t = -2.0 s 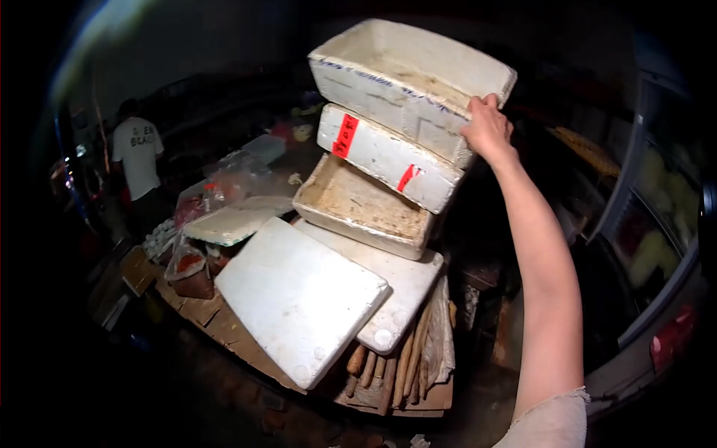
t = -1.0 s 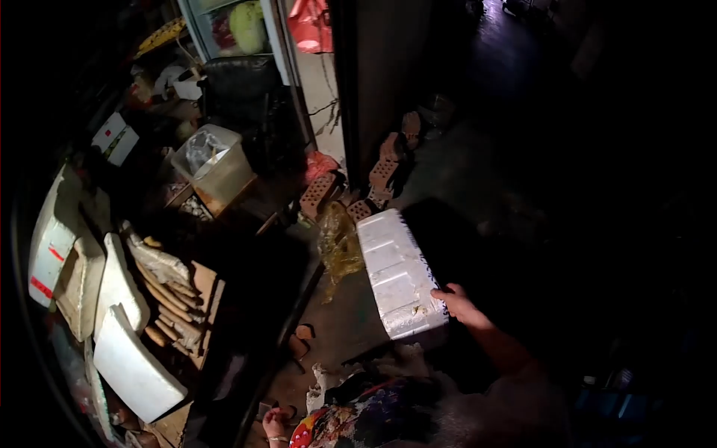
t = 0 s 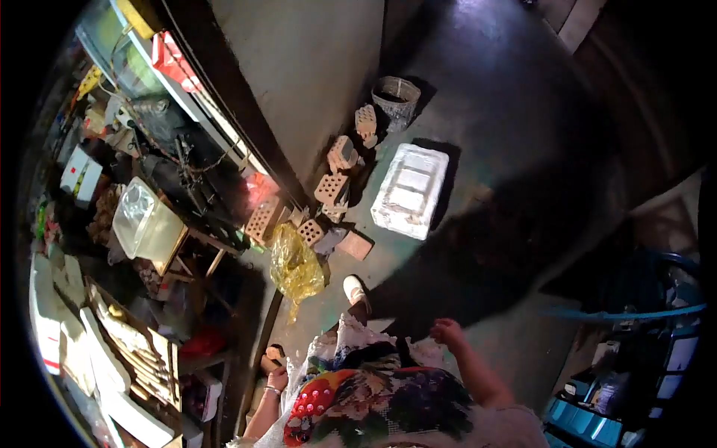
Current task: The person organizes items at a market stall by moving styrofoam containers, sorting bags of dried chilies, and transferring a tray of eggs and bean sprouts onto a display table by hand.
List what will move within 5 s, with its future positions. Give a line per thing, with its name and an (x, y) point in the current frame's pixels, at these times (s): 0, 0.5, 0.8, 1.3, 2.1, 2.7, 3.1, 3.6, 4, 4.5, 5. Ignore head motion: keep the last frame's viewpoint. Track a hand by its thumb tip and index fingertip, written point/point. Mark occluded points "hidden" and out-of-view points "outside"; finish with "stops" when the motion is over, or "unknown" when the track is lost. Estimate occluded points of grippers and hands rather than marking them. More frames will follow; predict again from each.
left hand: (288, 370)/(288, 368) (280, 299)/(283, 295) (290, 293)/(294, 290) (366, 275)/(365, 273) (411, 179)/(412, 178) (475, 180)/(469, 181) (467, 197)/(463, 197) (469, 209)/(466, 207) (481, 210)/(478, 208) (495, 176)/(492, 176) (512, 203)/(509, 205)
right hand: (436, 324)/(436, 320) (443, 279)/(441, 277) (449, 275)/(447, 274) (505, 218)/(502, 219) (516, 170)/(512, 171) (517, 121)/(515, 123) (515, 133)/(513, 135) (509, 132)/(507, 134) (494, 127)/(491, 130) (489, 105)/(488, 108) (469, 118)/(468, 120)

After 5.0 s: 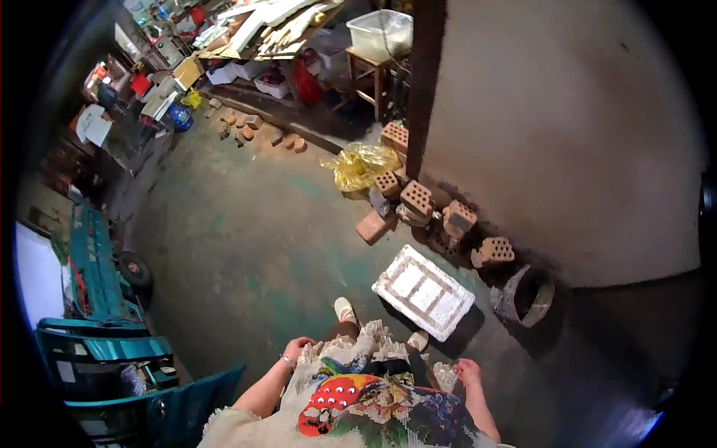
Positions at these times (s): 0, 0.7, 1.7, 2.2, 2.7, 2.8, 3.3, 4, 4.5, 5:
left hand: (313, 347)/(313, 345) (246, 325)/(248, 324) (208, 260)/(209, 259) (175, 209)/(177, 207) (183, 187)/(184, 187) (182, 183)/(184, 183) (163, 177)/(165, 178) (157, 149)/(160, 150) (157, 143)/(160, 145) (145, 133)/(146, 134)
right hand: (459, 363)/(458, 361) (377, 294)/(378, 291) (299, 154)/(300, 154) (250, 153)/(251, 155) (249, 105)/(249, 107) (241, 99)/(242, 100) (208, 116)/(208, 117) (209, 104)/(211, 104) (195, 92)/(196, 93) (183, 98)/(183, 100)

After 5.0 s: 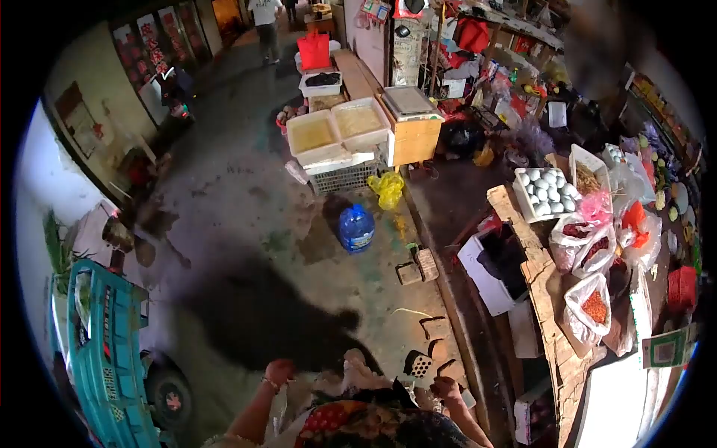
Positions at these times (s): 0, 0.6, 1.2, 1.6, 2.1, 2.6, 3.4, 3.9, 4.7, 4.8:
left hand: (291, 369)/(293, 365) (292, 354)/(297, 352) (304, 325)/(307, 324) (275, 299)/(276, 298) (223, 250)/(226, 249) (221, 217)/(224, 218) (193, 153)/(195, 155) (214, 122)/(215, 124) (270, 44)/(273, 41) (281, 38)/(286, 31)
right hand: (437, 382)/(433, 381) (438, 359)/(443, 358) (451, 303)/(453, 305) (412, 277)/(415, 278) (328, 234)/(328, 233) (316, 179)/(316, 180) (272, 140)/(273, 140) (269, 92)/(271, 92) (279, 91)/(280, 93) (285, 84)/(286, 86)

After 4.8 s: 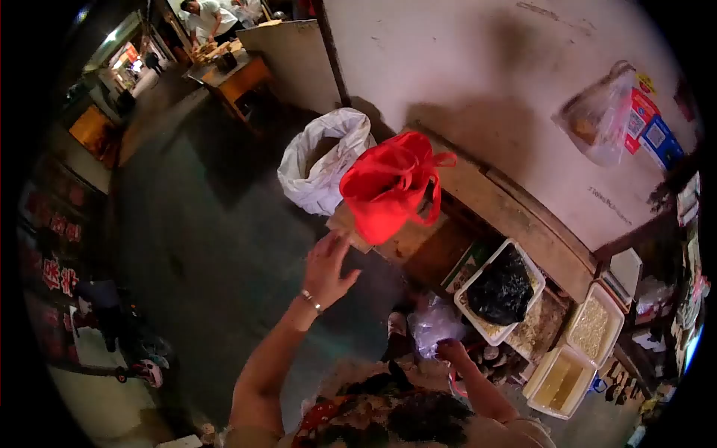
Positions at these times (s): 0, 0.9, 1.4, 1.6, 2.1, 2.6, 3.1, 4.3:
red tote bag: (390, 188) (362, 178) (263, 245) (268, 259) (308, 249) (321, 253) (331, 256) (331, 256)
left hand: (353, 270)/(351, 233) (331, 161)/(330, 154) (245, 202)/(252, 193) (255, 227)/(259, 221) (286, 234)/(286, 229) (306, 245)/(304, 240) (311, 249)/(309, 243) (408, 359)/(415, 356)
right hand: (437, 348)/(435, 345) (420, 319)/(417, 318) (377, 298)/(378, 297) (375, 308)/(375, 307) (369, 360)/(369, 355) (365, 348)/(366, 345) (389, 363)/(389, 359) outside

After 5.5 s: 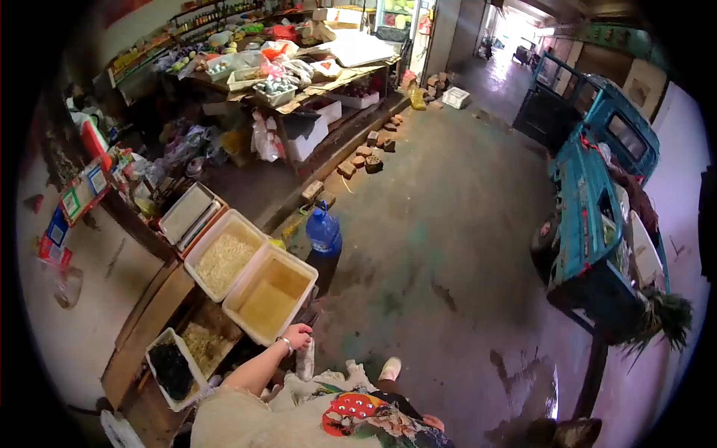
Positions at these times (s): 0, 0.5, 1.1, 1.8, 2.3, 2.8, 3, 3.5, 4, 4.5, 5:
plastic bag of whole dried chilies: hidden hidden (296, 75) (296, 75) (296, 75) (296, 75) (296, 75) (296, 68) (309, 68) (313, 70) (313, 74)
left hand: (308, 337)/(311, 333) (341, 327)/(339, 324) (343, 230)/(342, 229) (352, 198)/(350, 198) (320, 166)/(318, 167) (326, 183)/(323, 187) (332, 167)/(331, 171) (320, 117)/(317, 119) (306, 72)/(303, 77) (313, 76)/(311, 75) (315, 80)/(311, 81)
right hand: (430, 417)/(428, 416) (500, 316)/(498, 315) (451, 245)/(449, 247) (437, 156)/(435, 157) (372, 118)/(372, 120) (322, 80)/(321, 82) (307, 73)/(309, 73) (307, 64)/(304, 65) (321, 65)/(318, 66) (320, 65)/(320, 66) (317, 66)/(313, 63)

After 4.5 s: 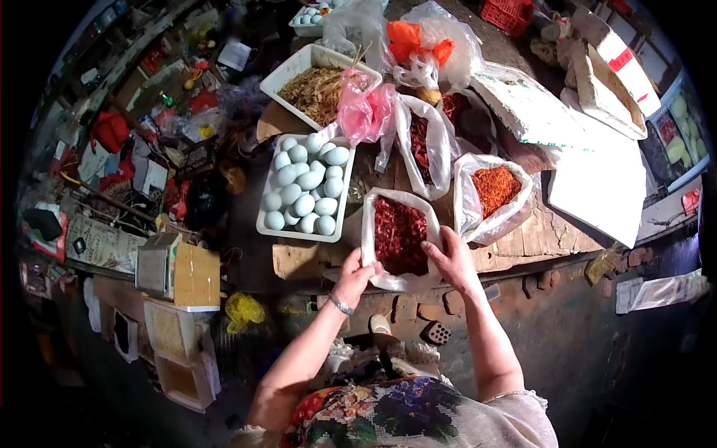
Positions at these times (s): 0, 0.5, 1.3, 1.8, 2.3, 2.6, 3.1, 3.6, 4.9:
plastic bag of whole dried chilies: (400, 237) (393, 248) (400, 252) (388, 237) (403, 266) (401, 262) (397, 257) (401, 265) (394, 256)
plastic bag of whole dried chilies: (423, 146) (423, 146) (399, 167) (422, 201) (421, 211) (422, 220) (423, 220) (420, 217) (417, 219)
small yellow apple: hidden hidden (444, 157) (444, 157) (444, 157) (435, 167) (422, 154) (433, 91) (433, 91)
left hand: (374, 268)/(376, 254) (390, 261)/(387, 247) (390, 264)/(388, 250) (393, 250)/(395, 241) (406, 235)/(401, 232) (399, 244)/(398, 237) stops
right hand: (429, 247)/(437, 235) (416, 245)/(419, 217) (424, 164)/(423, 155) (426, 239)/(430, 221) (425, 247)/(422, 232) (440, 173)/(436, 160) (422, 154)/(426, 143) (497, 126)/(489, 133) (588, 122)/(592, 112)

